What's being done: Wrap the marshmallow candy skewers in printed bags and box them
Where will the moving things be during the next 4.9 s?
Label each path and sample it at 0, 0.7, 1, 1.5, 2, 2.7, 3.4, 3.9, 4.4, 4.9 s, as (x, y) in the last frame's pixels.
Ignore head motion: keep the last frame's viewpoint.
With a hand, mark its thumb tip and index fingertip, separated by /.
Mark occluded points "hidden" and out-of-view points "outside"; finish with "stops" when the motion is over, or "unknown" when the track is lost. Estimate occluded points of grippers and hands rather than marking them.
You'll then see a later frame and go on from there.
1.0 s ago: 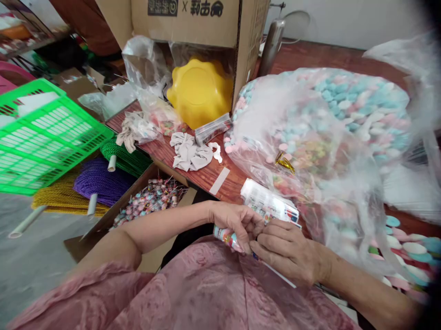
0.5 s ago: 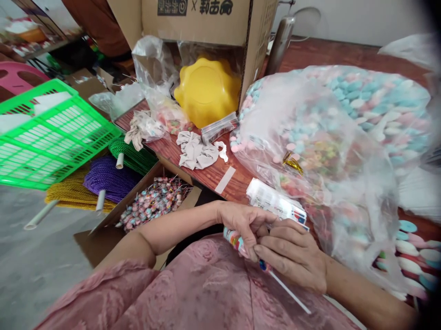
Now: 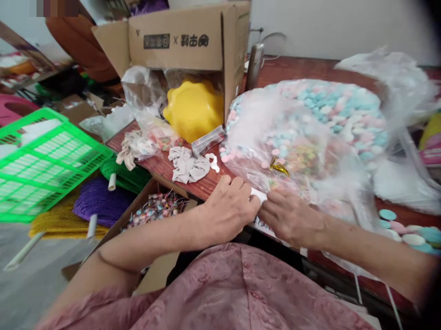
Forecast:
wrapped marshmallow skewer: (244, 228) (255, 193) (234, 213) hidden hidden hidden hidden hidden hidden hidden
pastel marshmallow skewer: hidden hidden hidden hidden hidden hidden hidden hidden (356, 228) (307, 223)
left hand: (247, 210)/(249, 206) (265, 210)/(267, 190) (229, 208)/(242, 207) (233, 216)/(242, 208) (271, 229)/(280, 223) (276, 209)/(280, 211) (274, 206)/(272, 213) (270, 209)/(270, 215) (270, 207)/(270, 208) (273, 210)/(272, 215)
right hand: (262, 213)/(265, 219) (267, 195)/(264, 203) (238, 216)/(233, 227) (336, 236)/(322, 233) (374, 278)/(371, 283) outside outside/(427, 278) unknown

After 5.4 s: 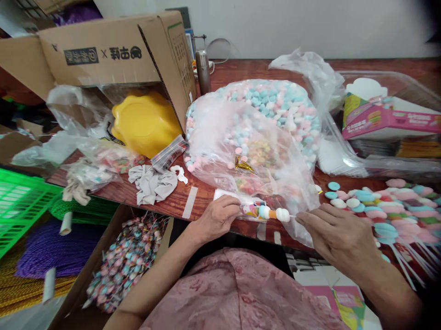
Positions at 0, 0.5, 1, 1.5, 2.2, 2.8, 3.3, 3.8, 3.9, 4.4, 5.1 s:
pastel marshmallow skewer: (265, 213) (261, 224) (253, 231) (243, 228) (238, 220) (241, 237) (248, 237) (248, 234) (248, 233) (245, 240) (246, 235)
printed clear candy bag: (246, 210) (240, 221) (237, 227) (229, 219) (229, 218) (231, 241) (238, 244) (239, 241) (239, 241) (231, 242) (235, 236)
left hand: (239, 213)/(242, 217) (252, 235)/(247, 223) (243, 234)/(239, 233) (229, 220)/(225, 222) (228, 217)/(225, 219) (251, 278)/(239, 252) (260, 287)/(256, 248) (247, 251)/(251, 212) (247, 249)/(250, 210) (247, 290)/(243, 211) (243, 254)/(239, 249)
right hand: (309, 222)/(299, 222) (314, 233)/(299, 233) (305, 242)/(289, 241) (286, 240)/(276, 242) (278, 226)/(269, 229) (268, 218)/(262, 219) (277, 215)/(279, 223) (277, 222)/(272, 229) (275, 225)/(271, 233) (278, 224)/(272, 229) (276, 221)/(274, 226)

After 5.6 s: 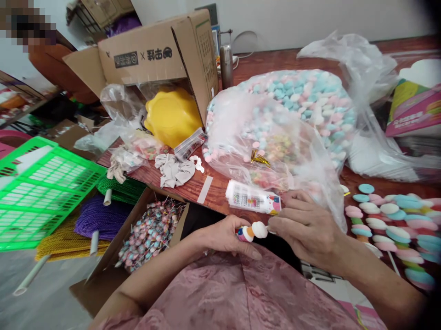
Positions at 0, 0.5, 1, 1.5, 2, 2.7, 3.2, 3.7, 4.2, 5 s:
pastel marshmallow skewer: (249, 233) (246, 230) (241, 236) (242, 218) (238, 227) (242, 226) (242, 227) (232, 226) (222, 236) (232, 229)
printed clear candy bag: (243, 234) (240, 230) (232, 237) (229, 218) (233, 228) (236, 229) (238, 228) (232, 225) (222, 236) (231, 231)
left hand: (264, 264)/(248, 245) (257, 250)/(255, 232) (242, 269)/(242, 251) (243, 225)/(230, 220) (247, 241)/(235, 233) (247, 252)/(254, 226) (252, 250)/(262, 214) (236, 238)/(233, 234) (244, 220)/(238, 234) (238, 197)/(239, 216)
right hand: (278, 223)/(273, 232) (268, 222)/(272, 231) (276, 227)/(266, 230) (273, 216)/(270, 223) (267, 224)/(256, 227) (266, 214)/(267, 224) (260, 222)/(257, 230) (249, 227)/(241, 234) (257, 221)/(244, 221) (240, 207)/(239, 204)

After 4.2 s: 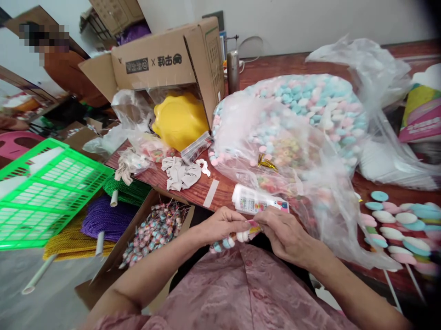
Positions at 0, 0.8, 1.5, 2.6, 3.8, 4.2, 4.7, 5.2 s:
pastel marshmallow skewer: (231, 241) (240, 235) (240, 225) (263, 232) (233, 202) (230, 219) (234, 219) (231, 222)
printed clear candy bag: (231, 241) (240, 237) (241, 225) (263, 232) (234, 201) (230, 219) (234, 219) (231, 222)
left hand: (254, 226)/(247, 240) (247, 202)/(247, 221) (247, 233)/(239, 240) (286, 219)/(273, 229) (237, 201)/(240, 212) (239, 196)/(243, 206) (240, 210)/(242, 221) (239, 201)/(240, 211)
right hand: (266, 227)/(253, 227) (249, 211)/(247, 209) (252, 221)/(254, 232) (366, 206)/(360, 209) (243, 204)/(236, 185) (259, 206)/(249, 206) (242, 204)/(246, 188) (246, 211)/(245, 213)

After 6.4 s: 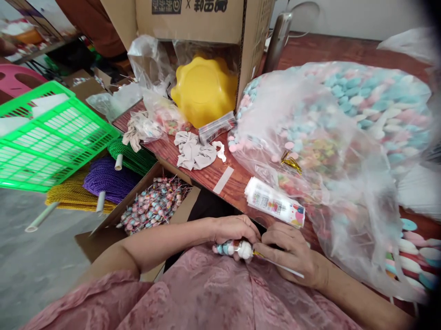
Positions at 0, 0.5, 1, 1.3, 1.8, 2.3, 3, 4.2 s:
pastel marshmallow skewer: (232, 248) (231, 249) (241, 239) (244, 233) (248, 223) (223, 203) hidden hidden
printed clear candy bag: (232, 248) (231, 249) (241, 241) (244, 234) (248, 223) (223, 203) hidden hidden
pastel marshmallow skewer: hidden hidden hidden hidden hidden hidden outside (363, 225)
left hand: (259, 248)/(261, 249) (252, 242)/(258, 247) (249, 251)/(246, 248) (254, 207)/(265, 205) (267, 193)/(268, 192) (224, 204)/(232, 202) (271, 206)/(281, 205) (273, 203)/(271, 212)
right hand: (271, 253)/(250, 249) (259, 244)/(248, 246) (264, 245)/(261, 252) (274, 192)/(271, 201) (262, 199)/(266, 213) (233, 204)/(234, 208) outside/(433, 272) (384, 267)/(381, 256)

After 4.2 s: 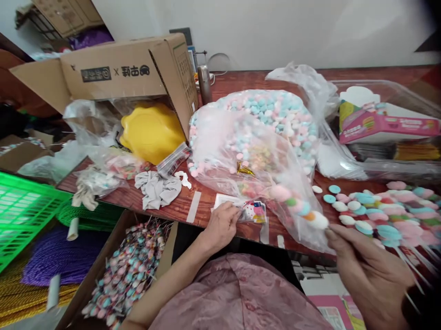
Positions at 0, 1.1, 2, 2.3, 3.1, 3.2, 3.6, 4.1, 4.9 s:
pastel marshmallow skewer: (300, 207) (273, 210) (289, 228) (272, 189) (244, 187) (241, 192) (249, 185) (298, 207) (301, 215)
left hand: (239, 213)/(241, 222) (230, 215)/(237, 217) (232, 208)/(232, 213) (236, 210)/(235, 216) (239, 214)/(238, 217) (240, 217)/(239, 218) (238, 218)/(238, 220) (240, 220)/(237, 222) (238, 223)/(239, 225)
right hand: (321, 236)/(317, 227) (300, 226)/(296, 223) (315, 242)/(313, 238) (263, 223)/(265, 219) (247, 213)/(251, 215) (248, 211)/(251, 216) (253, 212)/(254, 214) (334, 227)/(326, 220) (351, 232)/(337, 227)

